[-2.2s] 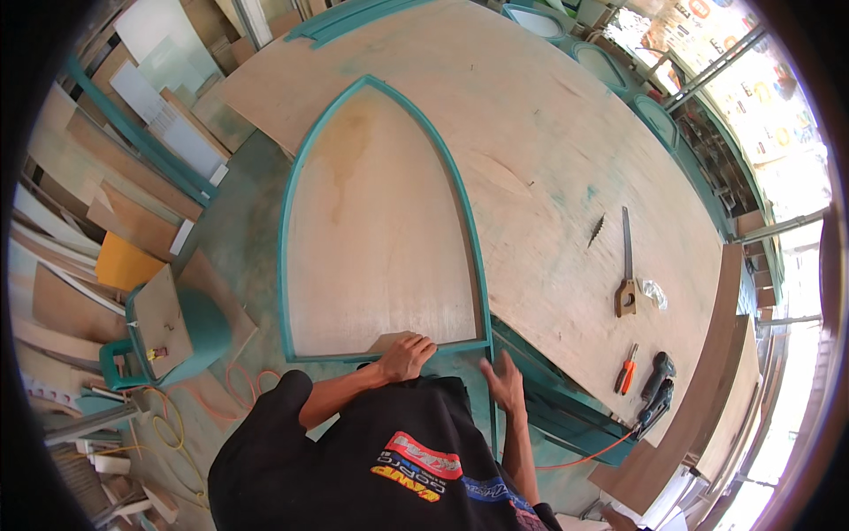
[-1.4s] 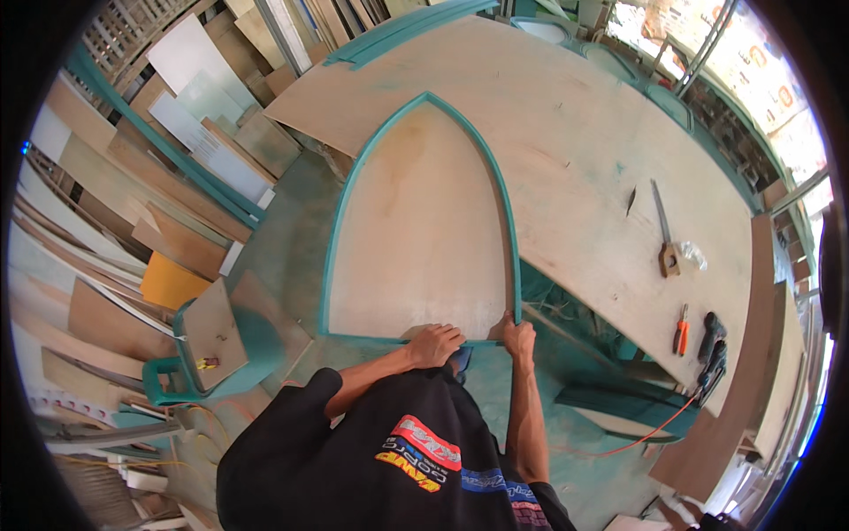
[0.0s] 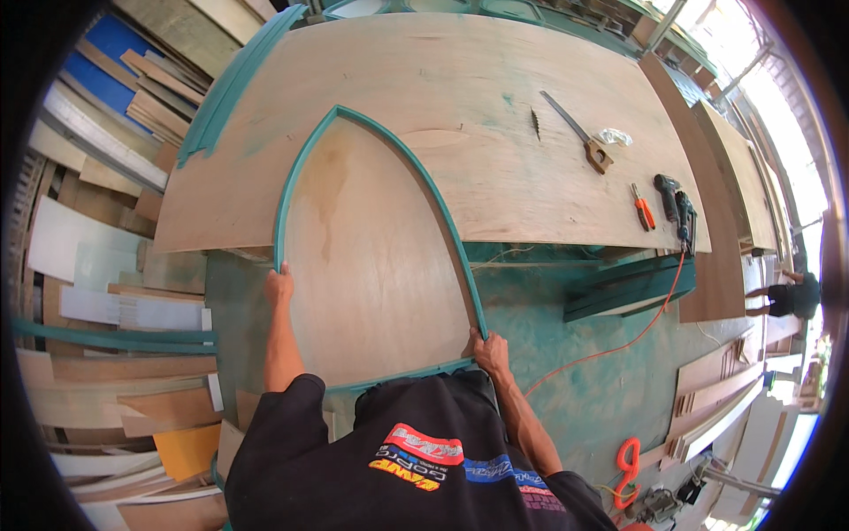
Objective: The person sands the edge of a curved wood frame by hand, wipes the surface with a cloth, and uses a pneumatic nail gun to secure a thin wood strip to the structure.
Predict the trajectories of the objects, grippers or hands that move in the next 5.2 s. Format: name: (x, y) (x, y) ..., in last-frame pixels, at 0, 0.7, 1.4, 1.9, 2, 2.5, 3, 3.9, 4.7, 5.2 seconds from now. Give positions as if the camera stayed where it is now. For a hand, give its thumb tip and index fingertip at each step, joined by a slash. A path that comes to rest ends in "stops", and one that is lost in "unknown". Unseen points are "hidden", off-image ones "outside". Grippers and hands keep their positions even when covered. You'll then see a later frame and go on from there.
arched plywood panel with teal frame: (371, 259) (380, 221) (375, 215) (368, 199) (376, 198) (384, 194) (433, 116) (485, 99) (486, 105) (497, 105)
short teal wood strip: (431, 370) (431, 370) (412, 340) (397, 300) (404, 298) (419, 284) (427, 283) (501, 238) stops
left hand: (283, 260)/(275, 273) (303, 218)/(290, 217) (359, 325)/(374, 336) (349, 291)/(354, 293) (358, 287)/(362, 290) (349, 272)/(354, 275) (486, 196)/(444, 188) (542, 223)/(514, 196) (535, 216)/(504, 198) (543, 221)/(514, 198)
right hand: (473, 328)/(482, 340) (468, 298)/(475, 314) (463, 288)/(469, 303) (453, 255)/(462, 272) (458, 253)/(466, 271) (481, 283)/(483, 277) (509, 275)/(500, 276) (503, 290)/(494, 286) (497, 289)/(492, 282) (506, 292)/(504, 286)

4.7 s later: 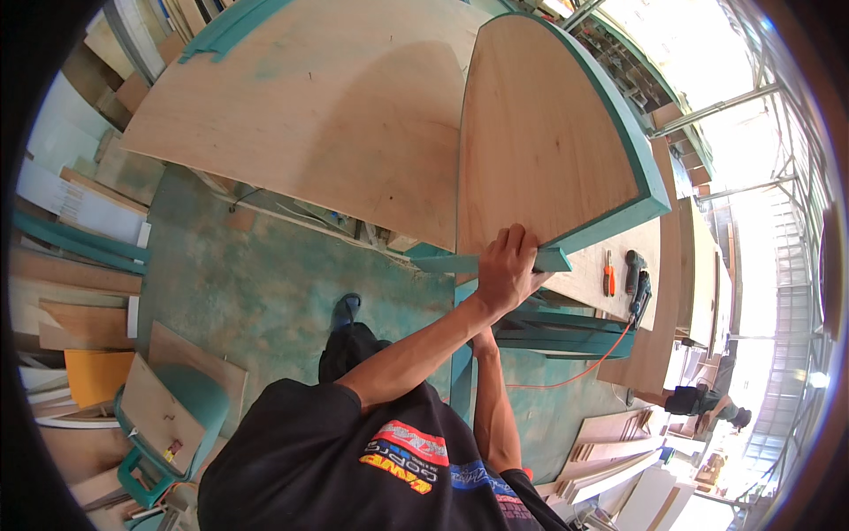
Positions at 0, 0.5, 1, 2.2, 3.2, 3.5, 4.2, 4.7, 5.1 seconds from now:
arched plywood panel with teal frame: (547, 146) (557, 150) (555, 147) (379, 165) (386, 161) stops
short teal wood strip: (484, 263) (486, 266) (486, 265) (409, 288) (376, 290) (387, 290) (410, 303) (423, 308) (431, 301)
left hand: (548, 266)/(533, 241) (552, 273)/(540, 245) (551, 271)/(537, 242) (351, 261)/(348, 263) (306, 254)/(322, 267) (304, 255)/(328, 271) (347, 264)/(356, 275) (397, 283)/(402, 273) (425, 271)/(427, 266)
right hand: (466, 308)/(460, 298) (470, 313)/(468, 305) (467, 313)/(466, 306) (465, 304)/(465, 309) (470, 311)/(472, 308) (463, 319)/(469, 312) (480, 318)/(473, 310) (476, 330)/(474, 311) (392, 336)/(419, 295)

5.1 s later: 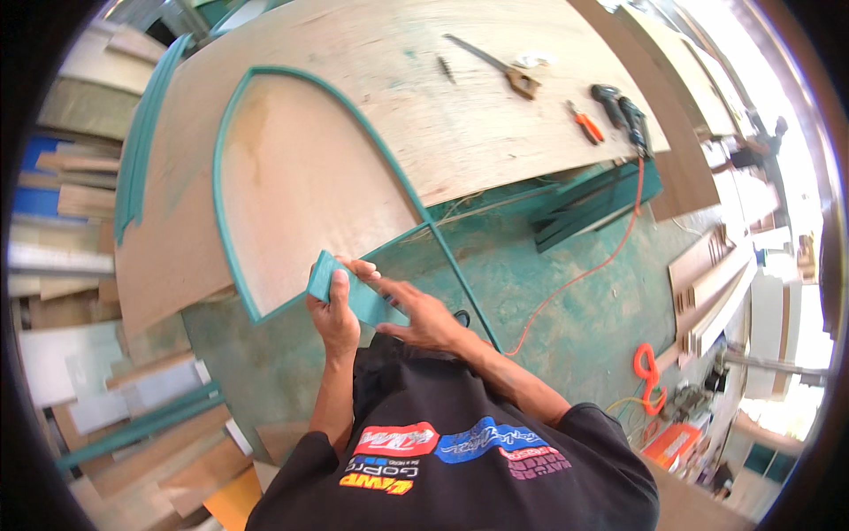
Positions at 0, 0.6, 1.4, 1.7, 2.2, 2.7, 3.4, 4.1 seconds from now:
short teal wood strip: (356, 295) (358, 216) (321, 216) (320, 218) (321, 216) (318, 213) (427, 231) (341, 241)
white cloth-like glue bag: (533, 60) (533, 60) (543, 63) (539, 58) (501, 62) (488, 166) (451, 259) (493, 294)
left hand: (343, 269)/(347, 262) (367, 212)/(362, 218) (327, 216)/(315, 236) (326, 218)/(312, 240) (329, 209)/(316, 223) (334, 193)/(326, 215) (432, 237)/(445, 234) (350, 219)/(360, 235)
right hand: (382, 330)/(383, 278) (377, 244)/(377, 241) (524, 69)/(533, 62) (545, 58)/(542, 57) (515, 77)/(518, 67) (548, 151)/(516, 139) (459, 262)/(490, 210) (486, 283)/(482, 245)

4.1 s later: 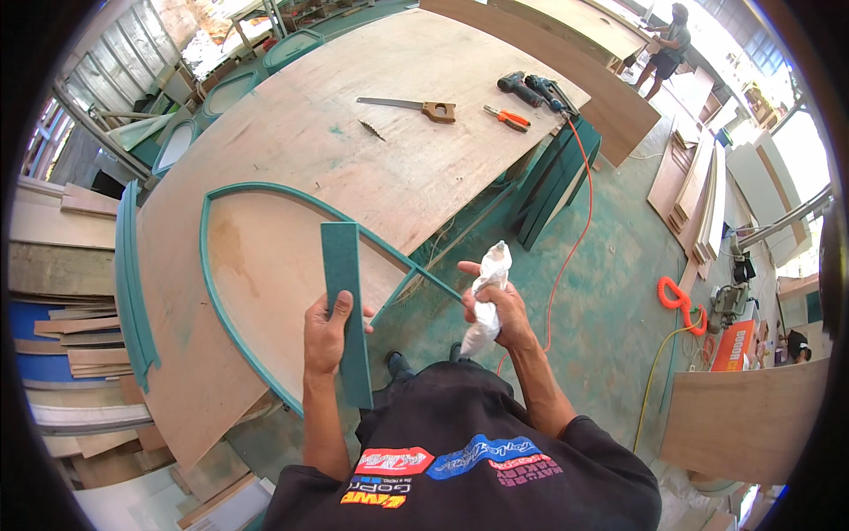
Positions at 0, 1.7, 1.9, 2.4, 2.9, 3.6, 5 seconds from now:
short teal wood strip: (348, 312) (375, 327) (366, 324) (294, 330) (267, 335) stops
white cloth-like glue bag: (488, 299) (470, 330) (476, 336) (426, 323) (416, 309) (413, 314) (332, 427)
left hand: (346, 291)/(361, 301) (369, 305)/(398, 306) (362, 306)/(381, 304) (302, 325)/(290, 324) (274, 323)/(256, 323) (274, 321)/(255, 322) (277, 310)/(257, 310)
right hand: (480, 293)/(463, 265) (480, 290)/(466, 294) (476, 294)/(460, 302) (421, 288)/(410, 292) (422, 276)/(411, 287) (416, 281)/(406, 291) (329, 391)/(322, 397)

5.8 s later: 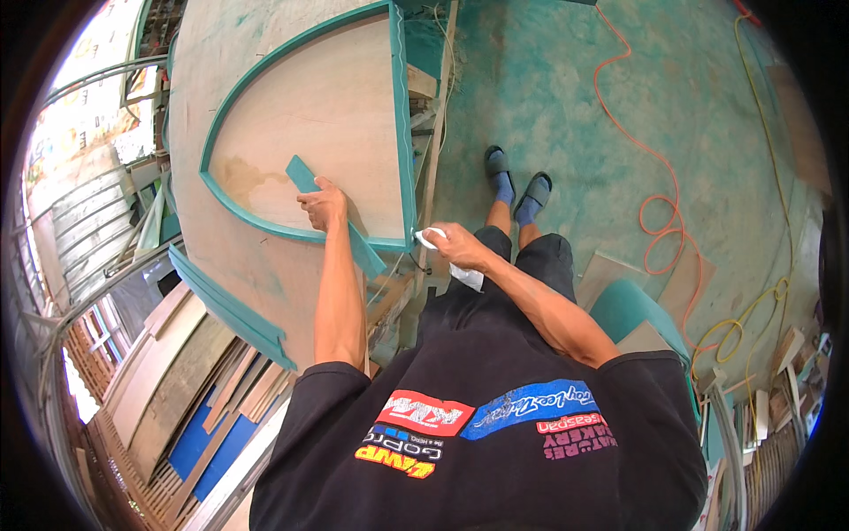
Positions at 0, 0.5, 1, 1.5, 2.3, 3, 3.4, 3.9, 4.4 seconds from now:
short teal wood strip: (334, 215) (336, 216) (336, 216) (335, 214) (332, 213) (447, 75) (430, 93) (416, 99) (415, 91)
white cloth-like glue bag: (451, 259) (449, 203) (448, 223) (512, 114) outside outside stops
left hand: (317, 177)/(305, 199) (319, 177)/(306, 199) (319, 178)/(307, 200) (322, 181)/(312, 201) (333, 192)/(311, 205) (453, 55)/(414, 40) (430, 70)/(405, 52) (416, 78)/(397, 57) (413, 70)/(397, 57)
right hand: (422, 233)/(427, 243) (419, 176)/(423, 188) (419, 195)/(425, 207) (502, 96)/(493, 78) outside (455, 32)/(471, 49) (410, 37)/(424, 55) (400, 34)/(409, 47) (396, 29)/(407, 44)

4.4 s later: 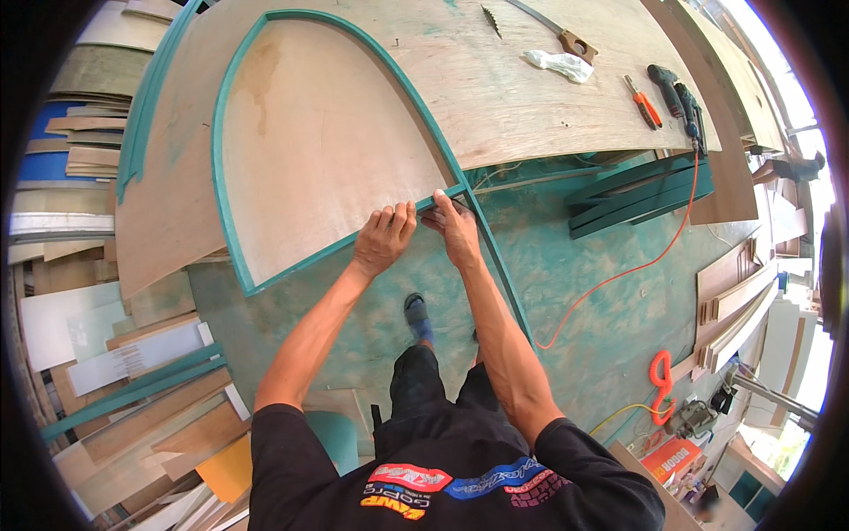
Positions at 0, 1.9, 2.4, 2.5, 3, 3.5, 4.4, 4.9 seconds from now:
arched plywood panel with teal frame: (328, 146) (314, 143) (314, 136) (307, 134) (311, 162) (317, 138) (301, 132) (449, 117)
short teal wood strip: (378, 234) (371, 231) (365, 236) (363, 237) (368, 230) (385, 200) (362, 187) (343, 230)
pneumatic nail gun with orange hose: (691, 114) (691, 114) (686, 105) (678, 107) (630, 209) (514, 362) (443, 258) (471, 247)
left hand: (400, 221)/(407, 204) (387, 227)/(385, 220) (379, 238)/(380, 221) (378, 240)/(377, 224) (413, 210)/(409, 206) (443, 190)/(436, 188) (427, 184)/(425, 180) (405, 200)/(408, 197)
right hand: (439, 192)/(428, 202) (623, 127)/(620, 123) (679, 117)/(688, 119) (673, 118)/(682, 119) (681, 216)/(678, 214) (492, 343)/(498, 337) (458, 263)/(464, 257) (477, 254)/(483, 251)

